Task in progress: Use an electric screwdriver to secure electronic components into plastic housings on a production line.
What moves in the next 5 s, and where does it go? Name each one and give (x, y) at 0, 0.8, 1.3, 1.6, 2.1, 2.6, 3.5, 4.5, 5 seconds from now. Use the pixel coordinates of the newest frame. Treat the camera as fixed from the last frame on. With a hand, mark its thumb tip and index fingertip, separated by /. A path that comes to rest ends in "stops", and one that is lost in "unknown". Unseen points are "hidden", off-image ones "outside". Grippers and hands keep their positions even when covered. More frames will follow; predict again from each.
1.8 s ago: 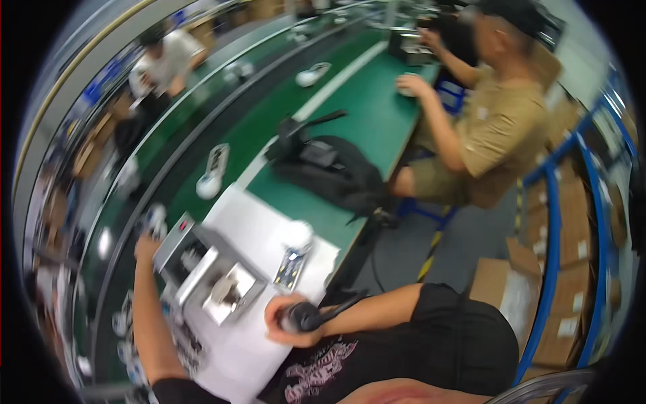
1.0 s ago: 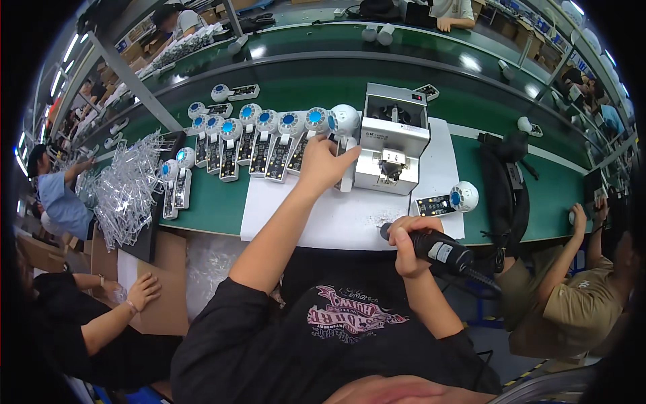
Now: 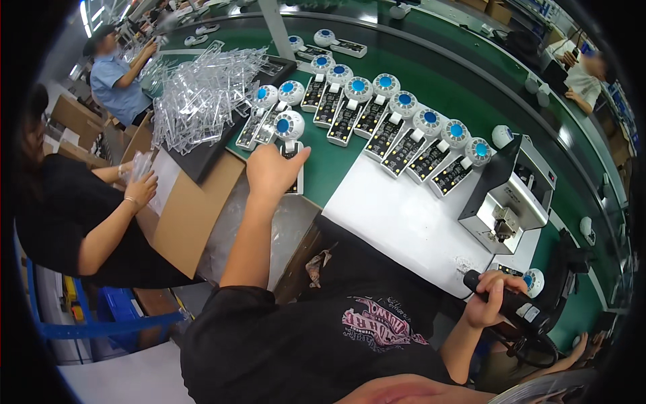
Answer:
black electric screwdriver: (510, 304) (527, 289) (554, 265) (536, 264) (532, 255) (558, 260) (523, 275) (506, 234) (561, 269)
white handheld fan with exposed circuit board: (291, 149) (434, 232) (458, 228) (455, 226) (454, 217) (454, 225) (452, 218) (434, 198) (450, 220)
left hand: (307, 153)/(280, 160) (400, 223)/(395, 199) (413, 236)/(418, 208) (411, 235)/(415, 211) (413, 234)/(416, 210) (412, 234)/(415, 211) (413, 232)/(416, 210) (415, 235)/(416, 214) (413, 239)/(415, 217)
right hand: (499, 284)/(511, 278) (503, 268)/(523, 261) (534, 237)/(550, 227) (516, 237)/(533, 226) (509, 229)/(526, 217) (549, 221)/(570, 213) (499, 248)/(519, 233) (474, 211)/(495, 194) (550, 229)/(573, 219)

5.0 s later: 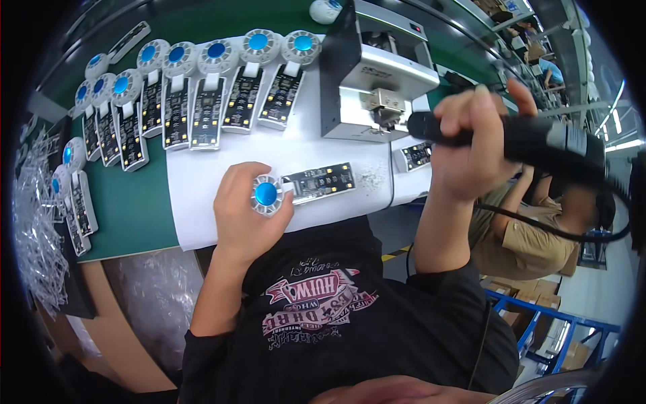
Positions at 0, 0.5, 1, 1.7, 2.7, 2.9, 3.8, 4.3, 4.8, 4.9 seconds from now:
black electric screwdriver: (507, 138) (447, 166) (406, 166) (444, 175) (508, 136) (486, 117) (493, 134) (472, 148) (459, 159) (475, 144)
white handheld fan with exposed circuit board: (303, 186) (286, 196) (244, 203) outside (173, 7) stops
white handheld fan with exposed circuit board: (288, 79) (288, 79) (288, 79) (288, 79) (321, 171) (320, 173) (320, 174) (319, 173) (318, 172) (319, 177)
left hand: (286, 196)/(269, 174) (284, 189)/(267, 168) (284, 187)/(266, 167) (168, 5)/(153, 1) (303, 169)/(272, 143) (306, 176)/(281, 147) (294, 175)/(277, 153) unknown
right hand: (463, 94)/(490, 68) (406, 146)/(426, 110) (335, 161)/(352, 121) (414, 165)/(427, 146) (467, 97)/(489, 83) (434, 94)/(455, 74) (437, 97)/(456, 83) (424, 127)/(441, 107) (405, 145)/(420, 121) (437, 122)/(454, 101)

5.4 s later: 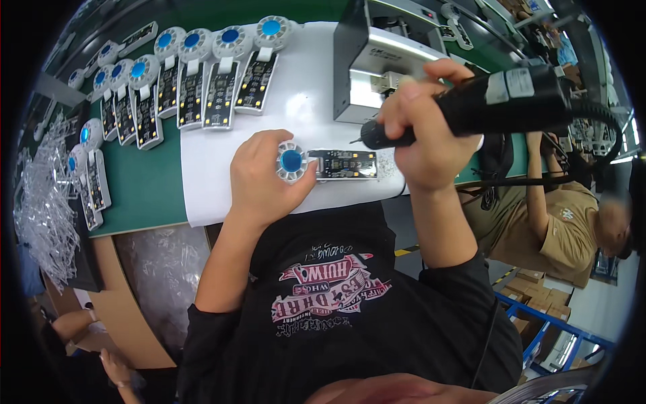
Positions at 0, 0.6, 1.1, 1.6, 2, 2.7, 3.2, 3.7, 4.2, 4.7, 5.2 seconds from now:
black electric screwdriver: (466, 106) (426, 104) (495, 89) (439, 139) (437, 121) (466, 193) (461, 196) (507, 155) (484, 132) (472, 127) (510, 108)
white handheld fan with exposed circuit board: (326, 164) (321, 163) (323, 160) (317, 164) (319, 155) (244, 1) (184, 15) stops
white handheld fan with exposed circuit board: hidden hidden hidden hidden hidden outside outside (318, 164) stops
left hand: (309, 162)/(290, 140) (312, 163)/(292, 139) (305, 162)/(284, 139) (308, 162)/(287, 140) (304, 163)/(285, 138) outside outside (294, 148)/(257, 121) (303, 157)/(278, 129) (299, 158)/(276, 132) (298, 160)/(275, 136)
right hand: (403, 85)/(423, 61) (353, 103)/(371, 75) (444, 65)/(461, 47) (365, 135)/(383, 101) (380, 135)/(400, 97) (422, 172)/(444, 158) (412, 177)/(433, 151) (466, 136)/(483, 114) (432, 108)/(452, 86) (417, 108)/(435, 87) (464, 68)/(488, 55)

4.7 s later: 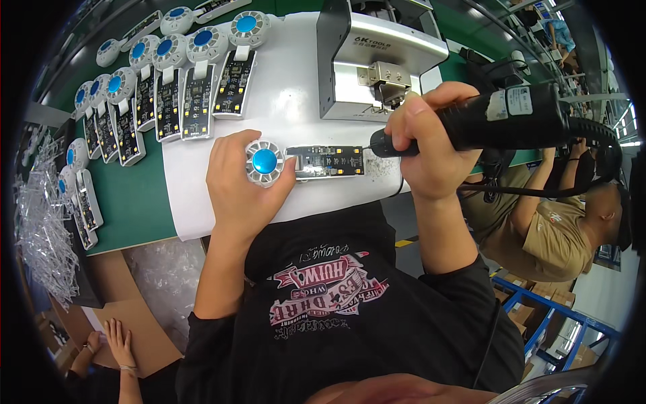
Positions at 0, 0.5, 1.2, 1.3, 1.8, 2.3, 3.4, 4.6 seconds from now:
black electric screwdriver: (472, 123) (517, 104) (468, 147) (465, 144) (507, 91) (430, 101) (407, 86) (431, 142)
white handheld fan with exposed circuit board: (305, 163) (310, 170) (301, 163) (300, 162) (298, 169) (296, 178) (281, 172) (273, 197)
right hand: (410, 103)/(430, 79) (463, 57)/(491, 43) (410, 129)/(431, 99) (407, 127)/(427, 97) (458, 45)/(481, 32) (344, 95)/(368, 60) (317, 95)/(334, 53) (333, 148)/(351, 102)

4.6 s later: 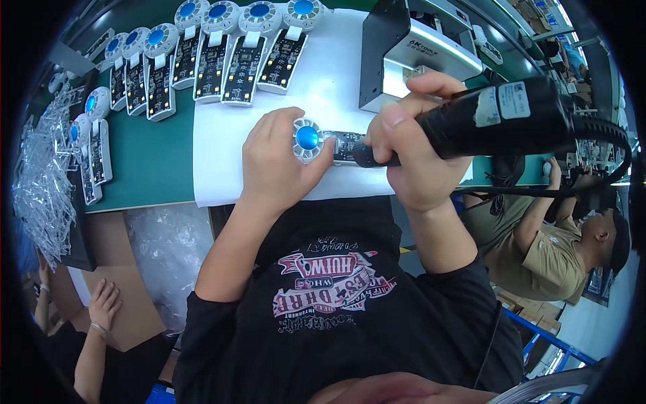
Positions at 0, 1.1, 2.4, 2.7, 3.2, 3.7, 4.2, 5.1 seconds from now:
black electric screwdriver: (469, 123) (484, 174) (499, 123) (498, 132) (493, 144) (490, 166) (501, 168) (497, 137)
white handheld fan with exposed circuit board: (336, 144) outside outside stops
white handheld fan with exposed circuit board: (288, 45) (288, 45) (351, 144) (357, 145) (356, 137) outside outside outside
white handheld fan with exposed circuit board: (248, 53) (248, 53) (248, 53) (248, 53) (248, 53) (248, 53) (247, 62) (367, 151)
left hand: (326, 141)/(302, 115) outside (323, 148)/(309, 114) (323, 148)/(308, 118) (324, 144)/(306, 114) outside (267, 48)/(271, 19) (350, 149)/(328, 119)
right hand: (386, 118)/(407, 81) (431, 156)/(457, 136) (451, 99)/(471, 79) (452, 112)/(470, 89) (437, 126)/(458, 88) (468, 154)/(482, 121) (485, 157)/(498, 128) (446, 114)/(465, 83)

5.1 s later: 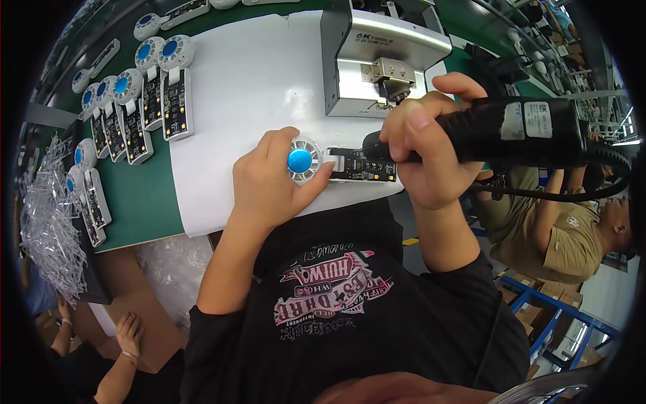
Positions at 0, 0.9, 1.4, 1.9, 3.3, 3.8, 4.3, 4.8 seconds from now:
black electric screwdriver: (479, 133) (493, 105) (470, 137) (542, 108) (522, 103) (498, 144) (491, 159) (477, 179)
white handheld fan with exposed circuit board: (341, 164) (332, 153) (323, 152) (334, 157) (329, 153) (327, 155) (249, 112) outside
left hand: (325, 163)/(297, 136) (316, 153)/(283, 132) (317, 153)/(284, 131) (313, 156)/(281, 134) (307, 155)/(274, 132) (305, 156)/(273, 133) (221, 107)/(184, 92) (240, 3)/outside
right hand: (412, 116)/(432, 74) (428, 82)/(443, 54) (401, 125)/(419, 84) (483, 48)/(510, 34) (461, 69)/(483, 48) (452, 119)/(469, 96) (453, 145)/(471, 127) (433, 157)/(457, 143)

